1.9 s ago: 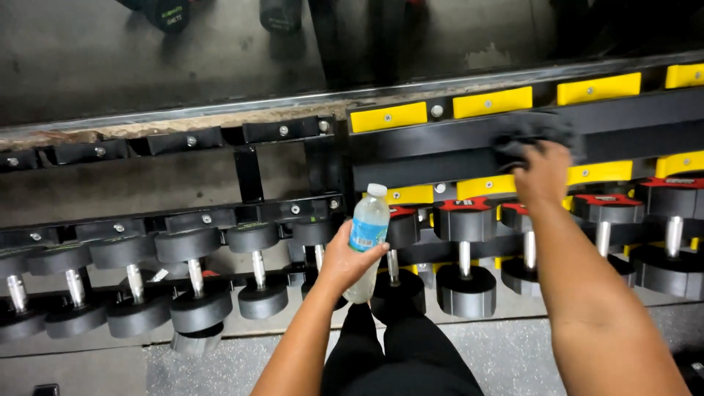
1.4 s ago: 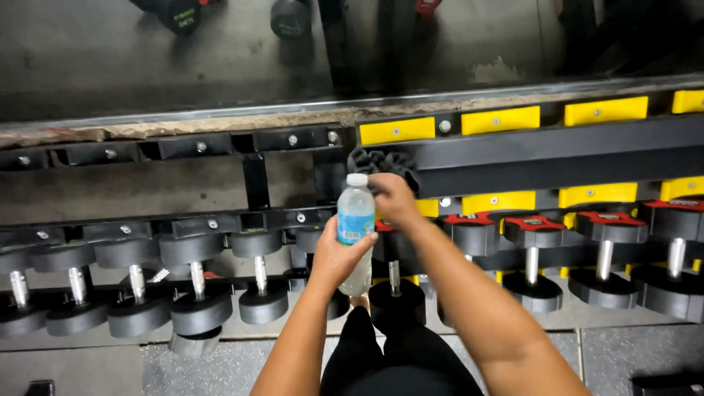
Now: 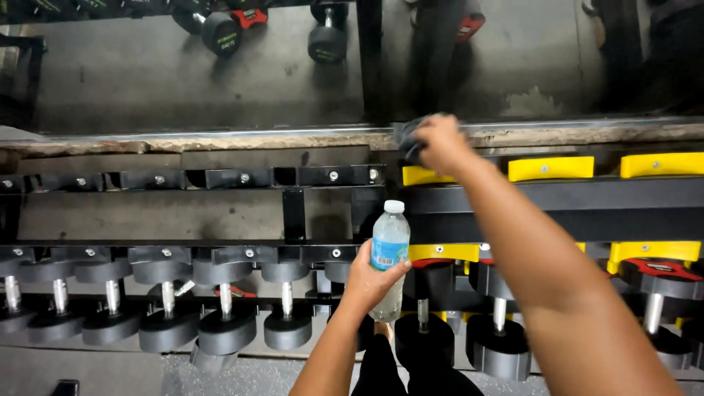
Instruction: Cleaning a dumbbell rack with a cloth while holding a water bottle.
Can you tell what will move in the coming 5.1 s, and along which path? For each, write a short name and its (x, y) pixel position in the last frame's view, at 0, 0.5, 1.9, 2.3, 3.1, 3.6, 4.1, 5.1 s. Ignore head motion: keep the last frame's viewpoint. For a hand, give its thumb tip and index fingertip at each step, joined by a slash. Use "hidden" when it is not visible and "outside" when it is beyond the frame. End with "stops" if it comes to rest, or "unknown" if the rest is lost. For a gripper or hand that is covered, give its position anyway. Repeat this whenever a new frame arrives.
clear water bottle with blue label: (389, 261) (390, 257) (370, 278) (364, 282) (340, 293) (421, 342) (404, 361) (417, 315)
dark gray cleaning cloth: (416, 136) (527, 144) (465, 202) (472, 236) (412, 249) (503, 261) (451, 260) (440, 211)
left hand: (408, 264)/(386, 241) (408, 260)/(389, 239) (387, 281)/(367, 255) (380, 289)/(365, 260) (356, 301)/(345, 272) (440, 348)/(416, 315) (425, 365)/(395, 334) (438, 322)/(411, 292)
right hand: (423, 157)/(416, 145) (507, 167)/(502, 157) (467, 231)/(454, 218) (448, 262)/(458, 238) (410, 266)/(407, 242) (498, 271)/(512, 253) (459, 273)/(447, 252) (448, 245)/(439, 214)

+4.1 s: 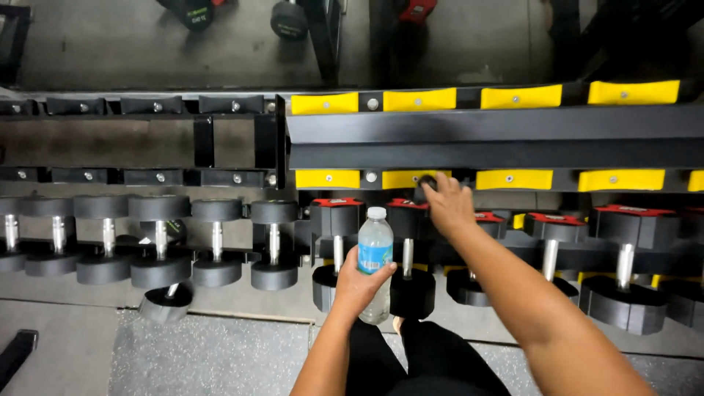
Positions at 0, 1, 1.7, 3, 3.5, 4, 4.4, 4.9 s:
clear water bottle with blue label: (375, 264) (390, 223) (444, 206) (469, 196) (478, 181) (481, 191) (503, 185) (522, 183)
dark gray cleaning cloth: (429, 189) (421, 138) (554, 123) (477, 118) (487, 117) (537, 58) (531, 117) (579, 59)
left hand: (393, 264)/(369, 243) (409, 228)/(388, 206) (466, 207)/(440, 188) (490, 196)/(457, 180) (500, 182)/(467, 167) (503, 188)/(470, 172) (528, 187)/(494, 168) (545, 186)/(510, 165)
right hand: (435, 201)/(426, 183) (426, 172)/(420, 140) (523, 136)/(536, 112) (503, 130)/(493, 120) (505, 125)/(500, 112) (534, 77)/(556, 49) (553, 129)/(553, 116) (593, 82)/(591, 67)

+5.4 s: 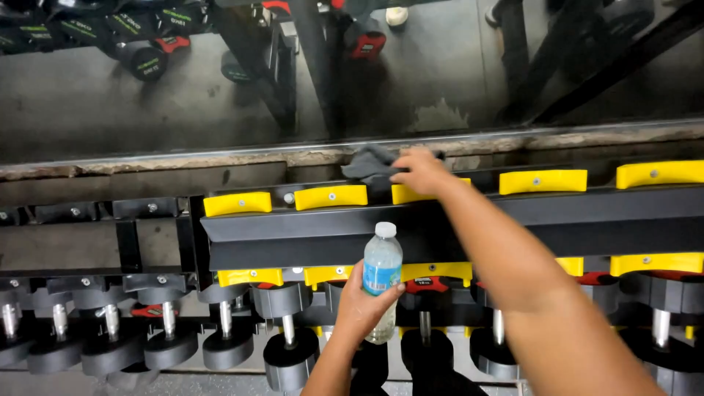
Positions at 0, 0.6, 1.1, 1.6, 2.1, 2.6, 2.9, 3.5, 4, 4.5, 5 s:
clear water bottle with blue label: (382, 282) (405, 288) (400, 299) (383, 334) (362, 342) (358, 362) (381, 357) (469, 360) (456, 331) (464, 329) (457, 320)
dark gray cleaning cloth: (380, 165) (545, 204) (400, 210) (580, 217) (354, 230) (574, 252) (619, 258) (573, 228) (482, 250) (587, 229) (507, 236)
left hand: (402, 288)/(377, 260) (425, 297)/(401, 261) (421, 309)/(396, 275) (405, 342)/(382, 310) (381, 354)/(361, 326) (376, 372)/(359, 332) (399, 375)/(384, 332) (494, 376)/(464, 334) (479, 339)/(451, 311) (489, 339)/(457, 307) (481, 328)/(451, 299)
right hand: (394, 181)/(394, 169) (548, 228)/(558, 211) (415, 229)/(414, 222) (564, 244)/(570, 233) (363, 267)/(359, 248) (612, 252)/(621, 240) (671, 279)/(648, 244) (543, 255)/(568, 223) (499, 275)/(494, 258) (596, 231)/(596, 221) (514, 248)/(503, 238)

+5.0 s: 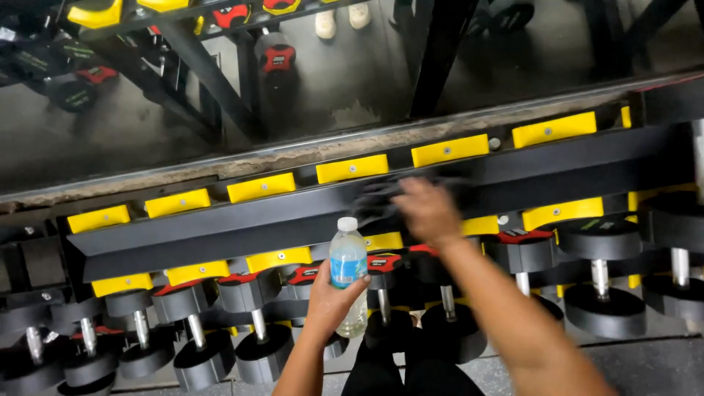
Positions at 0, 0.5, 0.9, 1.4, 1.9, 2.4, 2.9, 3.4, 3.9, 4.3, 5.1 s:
clear water bottle with blue label: (349, 275) (354, 260) (342, 254) (354, 259) (361, 258) (403, 251) (410, 245) (408, 238) (427, 257) (460, 255) (465, 247)
dark gray cleaning cloth: (401, 198) (450, 192) (357, 177) (398, 183) (441, 183) (462, 150) (454, 145) (434, 198) (546, 187) (454, 191) (509, 153)
left hand: (367, 278)/(346, 258) (372, 262)/(351, 243) (360, 258)/(344, 240) (370, 263)/(352, 239) (377, 261)/(361, 241) (423, 254)/(403, 232) (429, 249)/(408, 228) (427, 245)/(408, 225) (446, 263)/(426, 237) (481, 266)/(458, 235) (488, 256)/(462, 227)
right hand: (409, 208)/(398, 200) (439, 199)/(446, 178) (355, 197)/(352, 165) (424, 203)/(409, 172) (476, 198)/(465, 171) (449, 165)/(454, 142) (460, 157)/(457, 145) (407, 219)/(412, 206) (553, 194)/(559, 175) (452, 209)/(457, 184) (525, 159)/(532, 136)

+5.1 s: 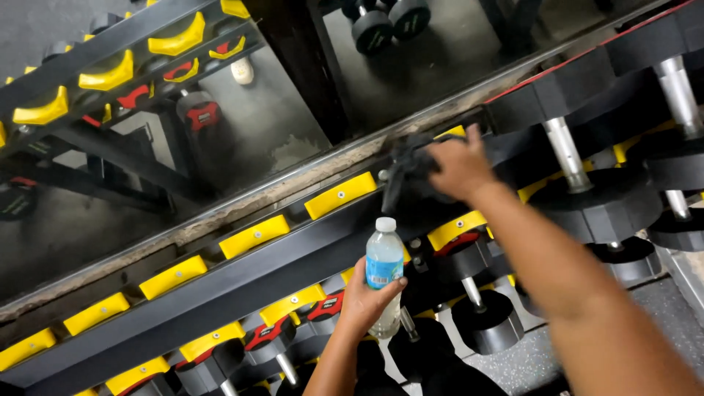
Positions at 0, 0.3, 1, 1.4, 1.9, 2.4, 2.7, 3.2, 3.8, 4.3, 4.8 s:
clear water bottle with blue label: (384, 276) (372, 278) (324, 307) (306, 328) (279, 334) (302, 336) (322, 323) (352, 344) (343, 346) outside outside
dark gray cleaning cloth: (416, 171) (405, 169) (443, 207) (345, 246) (366, 235) (353, 245) (389, 269) (483, 217) (360, 260) (336, 288) (322, 283)
left hand: (403, 281)/(380, 255) (390, 281)/(365, 258) (342, 310)/(323, 287) (323, 329)/(307, 307) (294, 341)/(283, 314) (316, 347)/(307, 314) (336, 335)/(326, 297) (369, 354)/(354, 318) (359, 345)/(338, 325) outside/(310, 389) outside
right hand: (431, 173)/(431, 150) (402, 172)/(407, 153) (451, 225)/(449, 204) (355, 281)/(349, 257) (362, 261)/(368, 239) (361, 281)/(361, 255) (400, 277)/(405, 262) (466, 234)/(486, 217) (368, 284)/(366, 255) (334, 310)/(318, 293) (342, 293)/(325, 280)

